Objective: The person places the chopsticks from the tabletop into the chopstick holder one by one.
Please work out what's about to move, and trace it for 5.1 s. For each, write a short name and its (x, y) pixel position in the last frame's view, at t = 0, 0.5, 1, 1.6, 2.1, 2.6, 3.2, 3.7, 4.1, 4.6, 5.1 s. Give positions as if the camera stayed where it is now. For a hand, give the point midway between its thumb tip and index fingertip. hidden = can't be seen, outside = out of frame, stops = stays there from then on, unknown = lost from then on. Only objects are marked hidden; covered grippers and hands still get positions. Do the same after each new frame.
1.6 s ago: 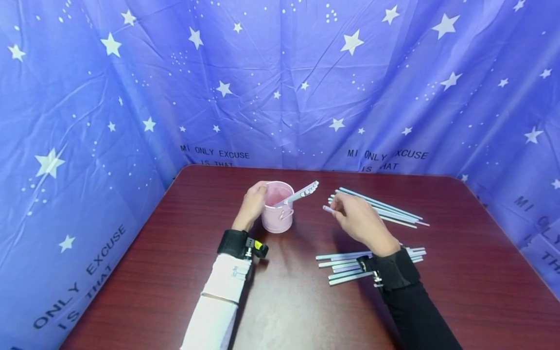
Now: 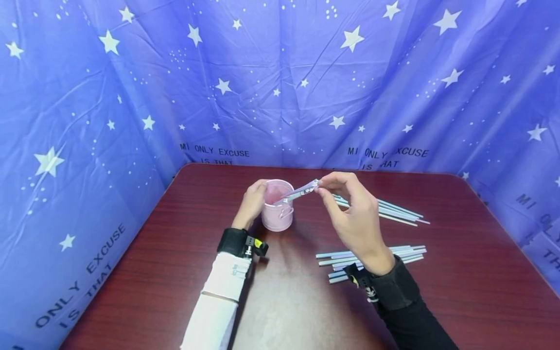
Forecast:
pale green chopstick: hidden hidden hidden hidden hidden (368, 242) (365, 237) (339, 215) (332, 191) (312, 183) (289, 188)
right hand: (325, 185) (334, 188) (327, 235) (342, 264) (339, 245) (339, 238) (335, 228) (331, 200) (347, 177) (343, 175) (335, 177)

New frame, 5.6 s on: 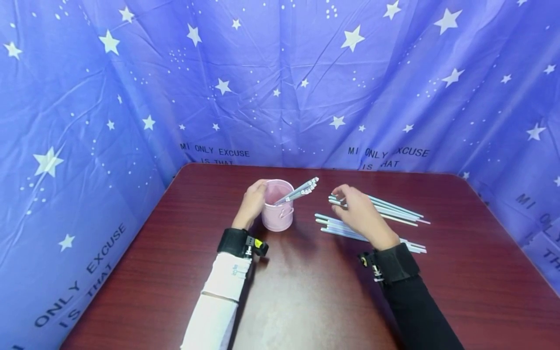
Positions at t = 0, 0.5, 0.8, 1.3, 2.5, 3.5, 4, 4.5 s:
light blue chopstick: (367, 230) (367, 230) (367, 230) (359, 230) (340, 180) (294, 191) hidden hidden
right hand: (338, 201) (343, 227) (344, 229) (344, 232) (350, 176) (336, 178) (337, 200) (345, 230)

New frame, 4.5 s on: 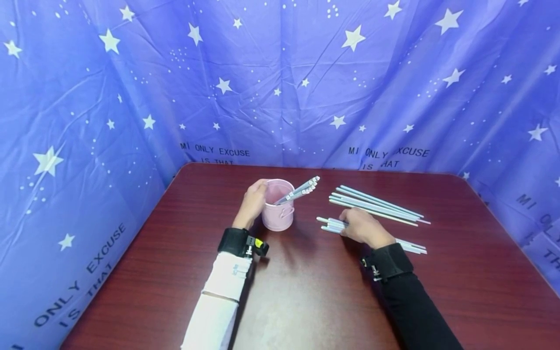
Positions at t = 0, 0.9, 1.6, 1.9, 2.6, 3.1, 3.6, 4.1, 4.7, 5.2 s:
lilac chopstick: (373, 234) (371, 227) (344, 203) (338, 181) (324, 183) (295, 191) hidden hidden hidden hidden
pale green chopstick: (369, 233) (369, 233) (369, 233) (369, 233) (369, 233) (369, 233) (369, 233) (369, 234) (363, 232) (346, 201)
right hand: (345, 230) (346, 225) (344, 187) (354, 173) (348, 175) (346, 178) (340, 216) (345, 232) (345, 229) (343, 193)

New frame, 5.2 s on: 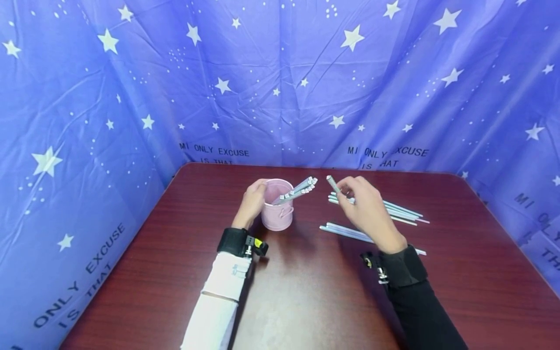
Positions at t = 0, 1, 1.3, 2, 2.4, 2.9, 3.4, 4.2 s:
pale green chopstick: (345, 200) (332, 180) (302, 192) (296, 188) hidden hidden hidden hidden
pale green chopstick: (373, 237) (373, 237) (373, 237) (373, 237) (372, 236) (373, 233) (372, 227) (345, 195)
right hand: (342, 193) (343, 177) (340, 178) (331, 216) (339, 231) (342, 230) (341, 222) (349, 180)

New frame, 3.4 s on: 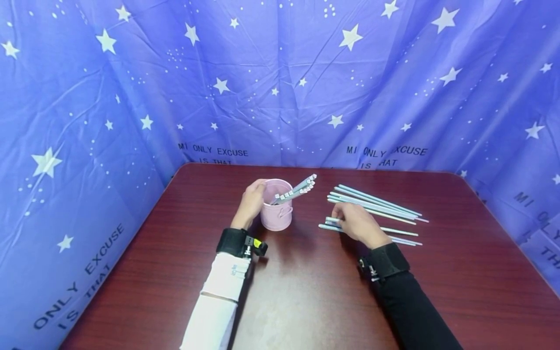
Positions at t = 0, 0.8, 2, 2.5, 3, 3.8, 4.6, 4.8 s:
pale green chopstick: (371, 227) (343, 194) (301, 190) (294, 192) hidden hidden hidden hidden
lilac chopstick: (374, 233) (374, 233) (374, 233) (374, 233) (373, 233) (373, 232) (347, 203) (338, 193)
right hand: (341, 221) (348, 179) (330, 179) (334, 201) (342, 229) (342, 225) (341, 191) (346, 180)

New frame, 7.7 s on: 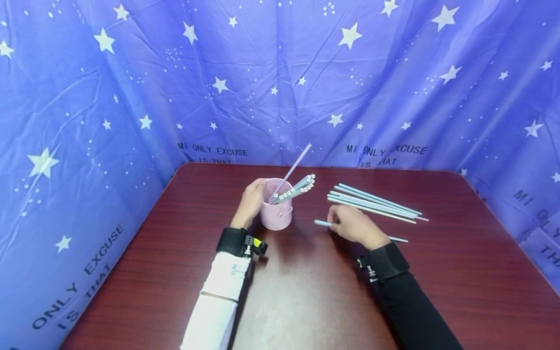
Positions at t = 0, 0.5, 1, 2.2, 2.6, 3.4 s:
light blue chopstick: (361, 231) (343, 218) (337, 188) (293, 177) stops
right hand: (335, 227) (332, 198) (353, 174) (348, 169) (354, 173) (364, 203)

